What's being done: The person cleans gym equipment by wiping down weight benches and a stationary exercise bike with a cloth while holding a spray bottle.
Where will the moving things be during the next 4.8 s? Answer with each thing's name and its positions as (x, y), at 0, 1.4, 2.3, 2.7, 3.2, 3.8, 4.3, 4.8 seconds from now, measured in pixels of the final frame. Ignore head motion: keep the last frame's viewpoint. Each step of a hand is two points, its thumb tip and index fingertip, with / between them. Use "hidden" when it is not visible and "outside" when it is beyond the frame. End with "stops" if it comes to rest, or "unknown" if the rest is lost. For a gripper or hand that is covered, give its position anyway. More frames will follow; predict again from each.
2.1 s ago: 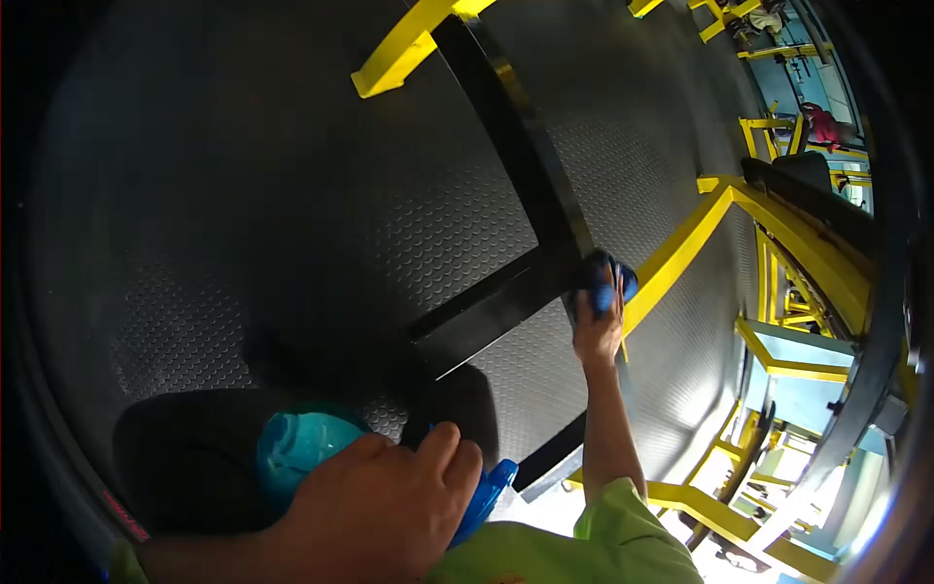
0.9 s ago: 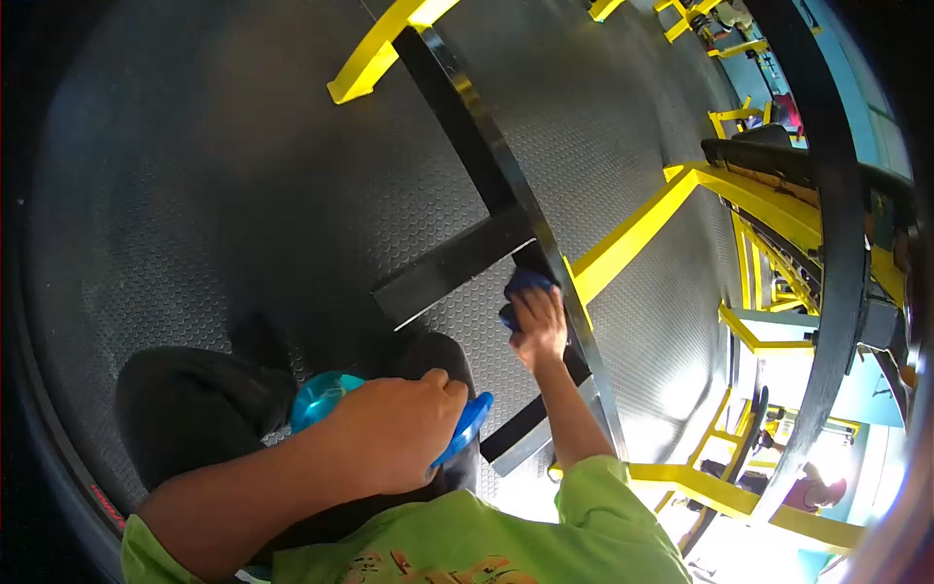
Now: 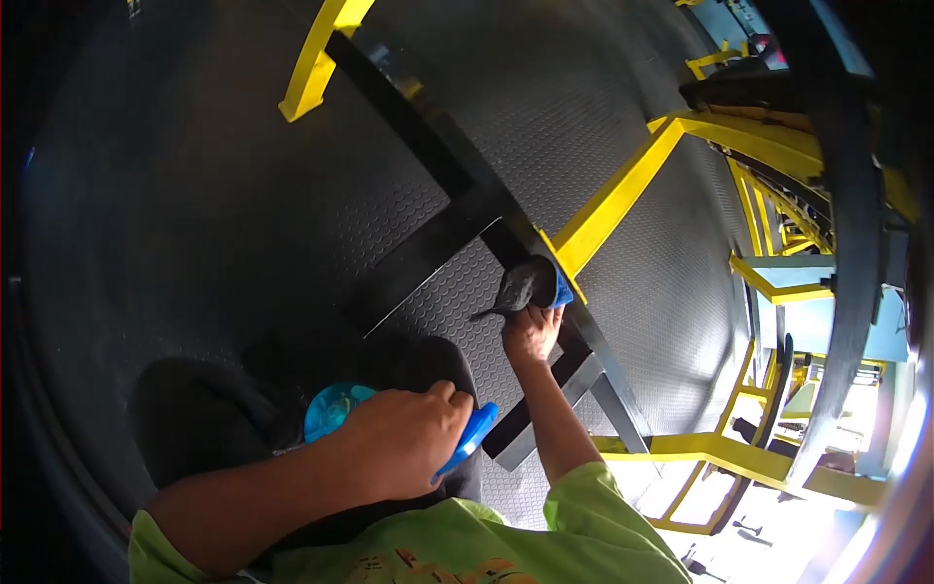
teal spray bottle with blue trigger: (344, 410) (341, 409) (331, 411) (298, 404) (421, 419) (418, 415) (429, 431) (435, 479)
blue and grey cleaning cloth: (531, 288) (555, 304) (568, 354) (499, 420) (560, 382) (592, 363) (580, 405) (610, 363)
left hand: (439, 463)/(452, 408) (431, 464)/(443, 410) (419, 465)/(430, 415) (389, 452)/(400, 404) (396, 435)/(411, 397) (397, 435)/(417, 393) (421, 453)/(441, 410) (445, 472)/(463, 434)
right hand: (514, 316)/(513, 294) (556, 327)/(573, 293) (549, 383)/(571, 347) (479, 451)/(501, 434) (549, 399)/(579, 374) (576, 383)/(593, 375) (574, 411)/(558, 396) (598, 375)/(591, 379)

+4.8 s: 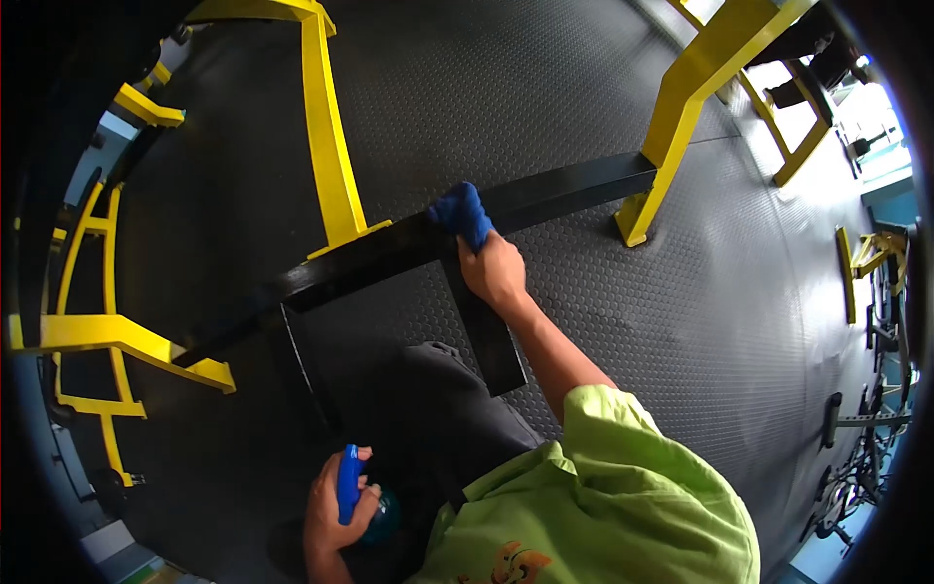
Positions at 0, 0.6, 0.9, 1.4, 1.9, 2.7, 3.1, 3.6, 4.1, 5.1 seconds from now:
teal spray bottle with blue trigger: (368, 504) (351, 505) (368, 494) (363, 496) (354, 515) (379, 518) (382, 527) (359, 547) (339, 577) hidden
blue and grey cleaning cloth: (463, 215) (579, 158) (573, 178) (484, 222) (646, 163) (470, 258) (497, 257) (492, 397) (343, 512) hidden
left hand: (372, 493)/(362, 459) (357, 494)/(349, 463) (372, 485)/(365, 448) (366, 486)/(360, 450) (352, 508)/(340, 472) (376, 509)/(365, 474) (381, 514)/(370, 480) (364, 533)/(338, 499) (341, 577)/(335, 536) unknown
right hand: (461, 242)/(479, 240) (547, 183)/(576, 166) (557, 198)/(572, 175) (480, 232)/(497, 210) (638, 168)/(662, 183) (500, 293)/(493, 293) (479, 282)/(489, 300) (489, 451)/(495, 423) (381, 530)/(329, 508) unknown

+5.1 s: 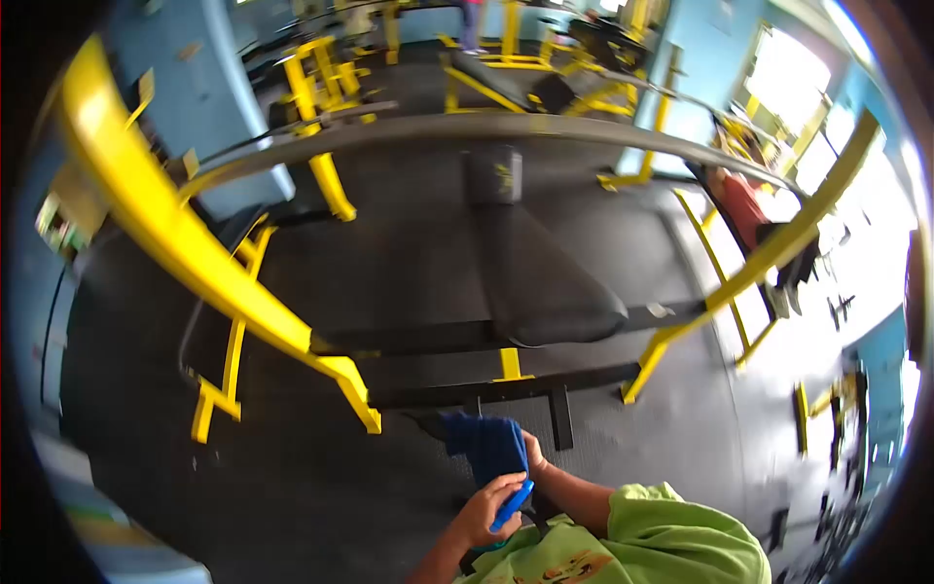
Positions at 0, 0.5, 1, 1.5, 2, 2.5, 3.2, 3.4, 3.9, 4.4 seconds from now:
teal spray bottle with blue trigger: (511, 511) (541, 413) (603, 363) (623, 358) (572, 387) (573, 358) (661, 300) (660, 291) (645, 312) (643, 312)
blue and grey cleaning cloth: (485, 442) (612, 361) (653, 306) (596, 355) (631, 375) (638, 427) (592, 353) (609, 332) (634, 324) (647, 323)
left hand: (517, 515)/(523, 484) (545, 409)/(545, 377) (600, 361)/(599, 342) (626, 359)/(627, 344) (582, 394)/(603, 379) (598, 368)/(616, 371) (677, 278)/(665, 247) (667, 280)/(667, 265) (647, 309)/(649, 291) (646, 310)/(644, 294)
right hand: (507, 431)/(483, 435) (626, 354)/(611, 347) (647, 320)/(655, 310) (596, 361)/(594, 370) (638, 370)/(647, 383) (631, 387)/(610, 368) (638, 347)/(627, 338) (630, 332)/(625, 318) (627, 308)/(636, 332) (664, 315)/(657, 321)

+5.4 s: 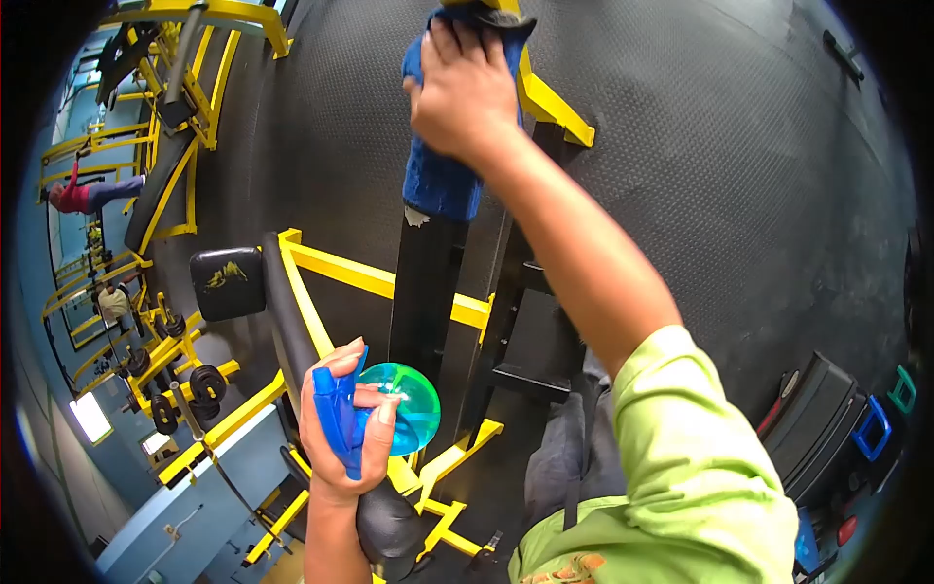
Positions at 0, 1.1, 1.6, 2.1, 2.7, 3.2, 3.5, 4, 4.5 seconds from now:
teal spray bottle with blue trigger: (382, 412) (357, 434) outside outside outside outside outside outside outside
blue and grey cleaning cloth: (450, 146) (430, 183) (478, 487) outside outside outside outside outside outside
left hand: (383, 409)/(348, 359) (348, 427)/(315, 366) outside outside outside outside outside outside outside
right hand: (409, 80)/(431, 33) (401, 220)/(394, 186) (513, 425)/(502, 421) outside outside outside outside outside outside

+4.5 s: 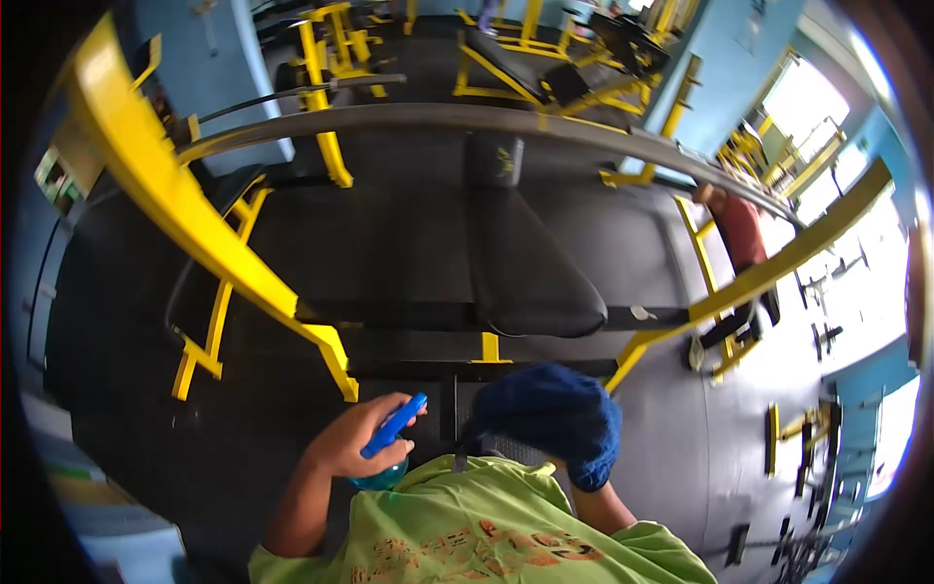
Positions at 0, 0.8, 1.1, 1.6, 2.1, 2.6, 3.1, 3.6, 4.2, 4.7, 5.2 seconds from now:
teal spray bottle with blue trigger: (385, 453) (404, 460) (365, 472) (349, 466) (349, 473) (382, 474) (315, 519) (194, 525) (138, 403) (131, 324) (127, 286)
blue and grey cleaning cloth: (552, 416) (559, 343) (538, 345) (558, 333) (563, 335) (464, 325) (333, 468) (190, 446) (153, 360) (134, 256) (163, 217)
left hand: (409, 452)/(418, 409) (404, 446)/(403, 423) (366, 459)/(367, 435) (350, 452)/(353, 427) (353, 458)/(353, 435) (390, 457)/(390, 434) (325, 508)/(310, 478) (198, 516)/(190, 488) (139, 391)/(140, 379) (133, 314)/(133, 312) (132, 277)/(133, 277)
right hand: (553, 407)/(552, 391) (595, 319)/(602, 315) (600, 330)/(605, 324) (561, 325)/(593, 316) (569, 321)/(591, 304) (442, 361)/(449, 349) (340, 461)/(329, 456) (210, 397)/(175, 419) (149, 334)/(156, 354) (136, 231)/(140, 249) (166, 193)/(169, 208)

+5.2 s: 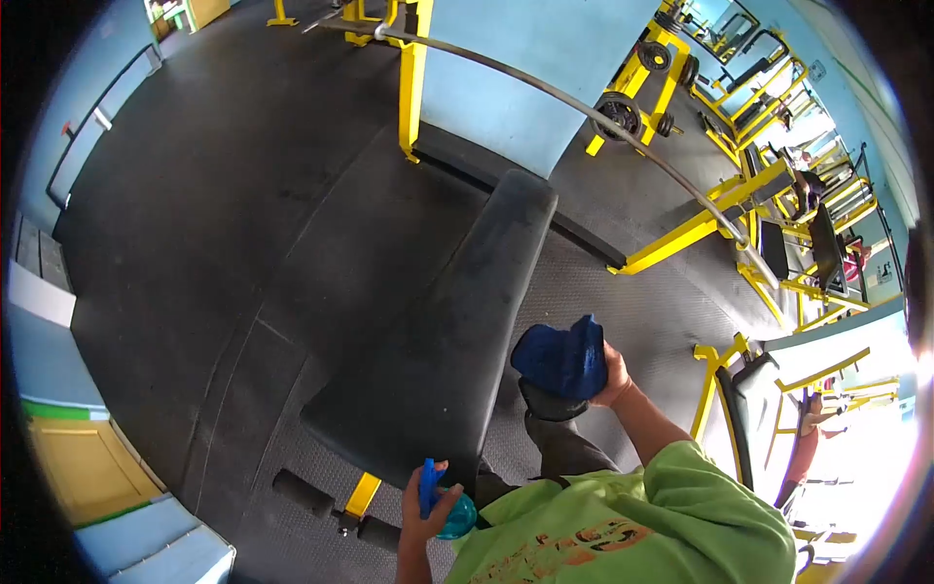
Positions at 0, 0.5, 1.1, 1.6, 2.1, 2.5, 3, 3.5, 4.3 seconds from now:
teal spray bottle with blue trigger: (447, 508) (550, 386) (701, 283) (751, 311) (768, 362) (754, 355) (767, 357) stops
blue and grey cleaning cloth: (559, 366) (629, 295) (733, 343) (765, 382) (769, 363) (776, 377) (757, 394) (765, 375) (742, 376)
left hand: (460, 489)/(439, 466) (565, 364)/(543, 347) (706, 296)/(705, 283) (753, 324)/(752, 322) (767, 367)/(766, 363) (753, 358)/(750, 354) (765, 359)/(766, 358) stops
right hand: (604, 335)/(564, 340) (666, 273)/(623, 281) (741, 352)/(731, 340) (767, 390)/(766, 382) (763, 357)/(768, 357) (775, 376)/(775, 375) (757, 392)/(758, 395) (759, 369)/(765, 373) (749, 363)/(740, 377)

